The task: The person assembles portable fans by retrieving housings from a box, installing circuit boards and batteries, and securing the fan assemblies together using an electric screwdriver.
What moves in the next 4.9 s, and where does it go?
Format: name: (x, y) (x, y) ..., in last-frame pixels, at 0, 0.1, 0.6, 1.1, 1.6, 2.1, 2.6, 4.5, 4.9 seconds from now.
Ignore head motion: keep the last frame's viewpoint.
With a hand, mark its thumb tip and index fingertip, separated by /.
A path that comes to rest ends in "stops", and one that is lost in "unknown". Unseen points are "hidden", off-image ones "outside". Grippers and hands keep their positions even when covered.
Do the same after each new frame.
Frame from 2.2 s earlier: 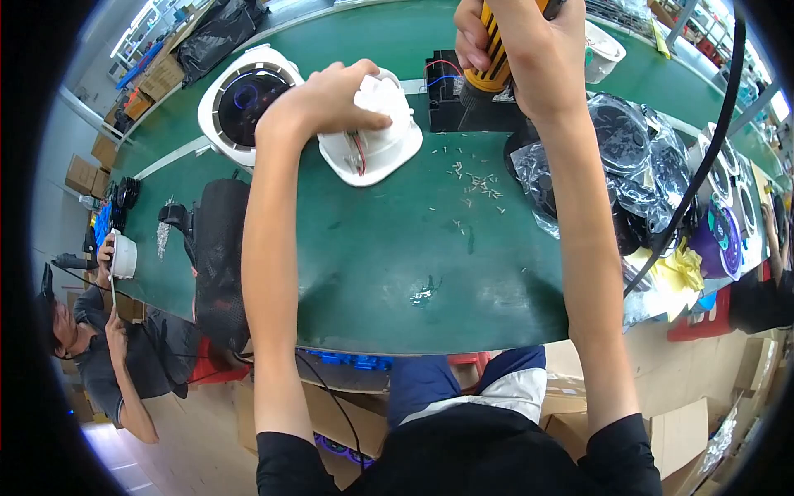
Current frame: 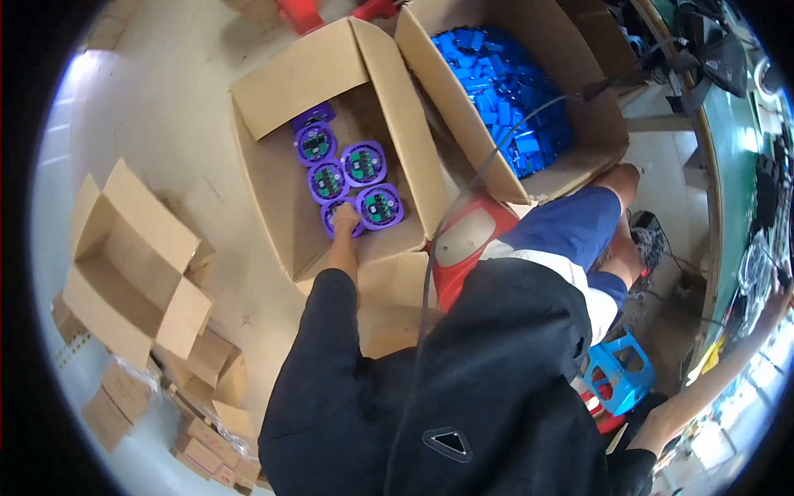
purple fan housing: (341, 219) (341, 219) (341, 219) (375, 198) (294, 174) (745, 253) (763, 203) (764, 218) (765, 215)
yellow electric screwdriver: hidden hidden hidden hidden hidden (782, 260) (785, 283) hidden hidden
green circuit board with display: (337, 219) (337, 219) (337, 219) (378, 199) (293, 199) (732, 250) (758, 193) (749, 203) (749, 203)
left hand: (363, 214)/(358, 206) (358, 211)/(350, 202) (371, 199)/(364, 192) (369, 202)/(359, 189) (267, 214)/(266, 197) (748, 196)/(759, 183) (748, 143)/(751, 134) (733, 231)/(768, 194) (733, 240)/(767, 171)

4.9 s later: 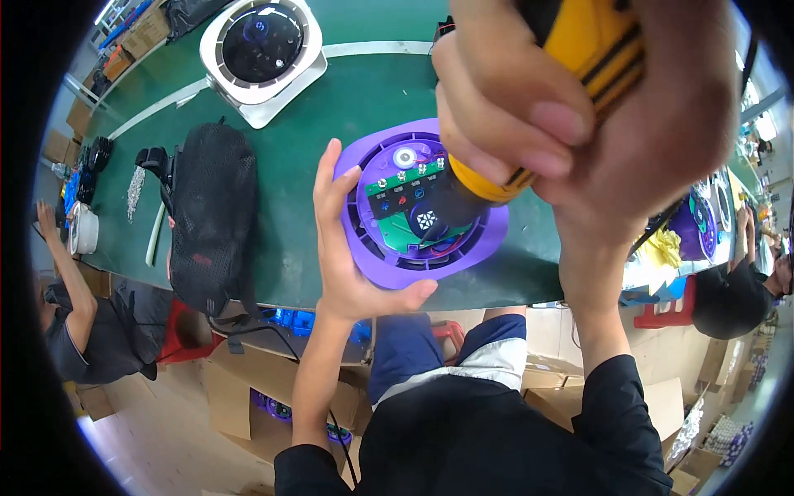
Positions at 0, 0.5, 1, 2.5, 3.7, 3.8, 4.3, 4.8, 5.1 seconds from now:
yellow electric screwdriver: (571, 74) (568, 75) (543, 81) (473, 55) (461, 27) (444, 9) (489, 29) (620, 45) (672, 65)
left hand: (437, 284)/(351, 167) (440, 284)/(355, 167) (414, 266)/(377, 218) (414, 201)/(407, 146) (417, 205)/(405, 158) (415, 204)/(404, 158) (421, 168)/(410, 157) (418, 160)/(416, 99) (399, 232)/(404, 146)

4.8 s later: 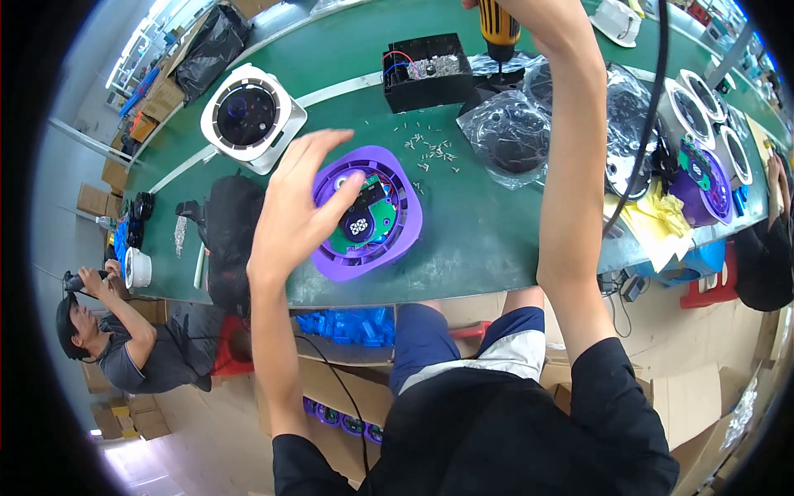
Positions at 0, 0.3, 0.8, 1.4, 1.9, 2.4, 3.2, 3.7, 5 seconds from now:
purple fan housing: (365, 215) (365, 215) (365, 215) (367, 211) (356, 212) (337, 204) (335, 212) stops
yellow electric screwdriver: (499, 19) (550, 10) (466, 103) (434, 143) stops
green circuit board with display: (365, 215) (358, 210) (358, 176) (356, 179) (331, 159) (302, 155) (304, 128) (315, 137) (340, 153)
blue battery pack: hidden hidden (369, 200) (360, 197) (353, 195) (341, 180) (331, 163) (349, 215) hidden
left hand: (356, 182)/(345, 136) (361, 240)/(350, 173) (344, 199)/(351, 154) (356, 214)/(355, 140) (325, 200)/(334, 129) (312, 186)/(297, 130) (306, 162)/(300, 113) (327, 166)/(321, 121) (363, 322)/(361, 309)
right hand: outside (483, 3)/outside (437, 211)/(473, 173) (383, 198)/(396, 182) (366, 200)/(379, 182) (339, 183)/(348, 164) (333, 184)/(336, 184) (340, 175)/(333, 163) (452, 319)/(445, 311)

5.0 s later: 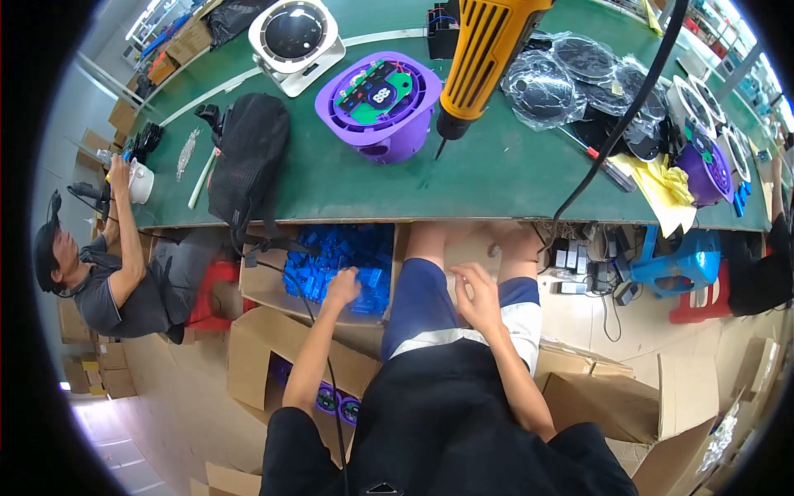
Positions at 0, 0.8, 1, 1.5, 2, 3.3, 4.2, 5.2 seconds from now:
purple fan housing: (380, 108) (386, 102) (352, 102) (397, 142) (392, 146) (413, 137) (412, 136) (387, 109)
yellow electric screwdriver: (488, 52) (488, 52) (488, 52) (488, 52) (488, 52) (485, 70) (453, 73) (486, 34)
left hand: (356, 283)/(356, 270) (393, 97)/(393, 74) (291, 75)/(307, 70) (346, 147)/(360, 141) (388, 136)/(359, 81) (418, 109)/(389, 67) (414, 107)/(387, 67) (427, 101)/(427, 87)
right hand: (458, 276)/(452, 267) (478, 191)/(469, 181) (450, 186)/(449, 167) (392, 171)/(424, 113) (532, 120)/(573, 98) outside/(457, 5) outside/(396, 26) outside

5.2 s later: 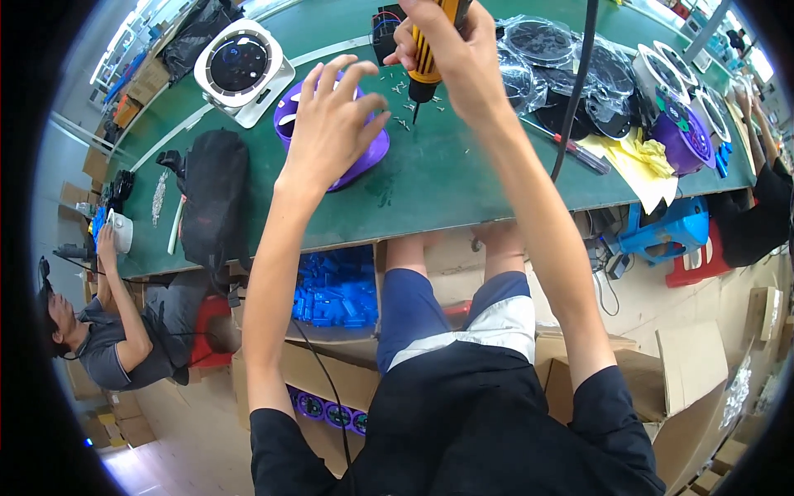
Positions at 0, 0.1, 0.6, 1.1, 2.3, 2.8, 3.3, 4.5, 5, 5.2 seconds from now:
purple fan housing: (337, 130) (344, 130) (336, 138) (338, 139) (339, 153) (336, 145) (330, 139) (323, 134) (322, 127) (333, 131)
yellow electric screwdriver: (434, 31) (443, 31) (433, 38) (381, 49) outside outside outside (479, 7) (440, 9) (401, 12)
left hand: (377, 114)/(376, 100) (359, 98)/(365, 72) (342, 135)/(333, 72) (346, 110)/(334, 76) (338, 127)/(329, 98) (341, 120)/(331, 86) (359, 126)/(363, 111) (328, 137)/(344, 77) (334, 107)/(333, 70) (341, 101)/(338, 69)
right hand: outside/(390, 2) outside outside/(355, 1) outside (253, 42)/(275, 26) (291, 17)/outside outside (421, 23)/(435, 12) (367, 2)/(378, 10) outside/(347, 8)

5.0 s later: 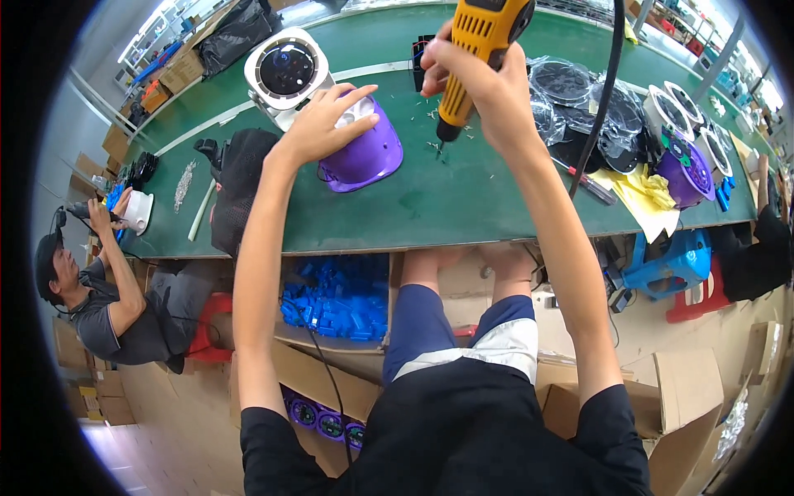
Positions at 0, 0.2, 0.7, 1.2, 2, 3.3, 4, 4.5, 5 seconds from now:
yellow electric screwdriver: (479, 47) (443, 47) (413, 55) (381, 72) (391, 62) (456, 13) (396, 47) (380, 69) (377, 63)
left hand: (373, 123)/(374, 89) (380, 119)/(378, 90) (382, 122)/(373, 93) (382, 123)/(371, 98) (383, 122)/(368, 97) (379, 125)/(380, 89) (373, 123)/(365, 100) (367, 131)/(364, 102) (362, 129)/(358, 102)
right hand: (429, 37)/(433, 44) (396, 16)/(406, 37) (374, 12)/(386, 37) (326, 24)/(340, 37) (337, 16)/(350, 32) outside/(428, 16) (339, 29)/(350, 45) (332, 25)/(344, 47) (326, 32)/(336, 30)

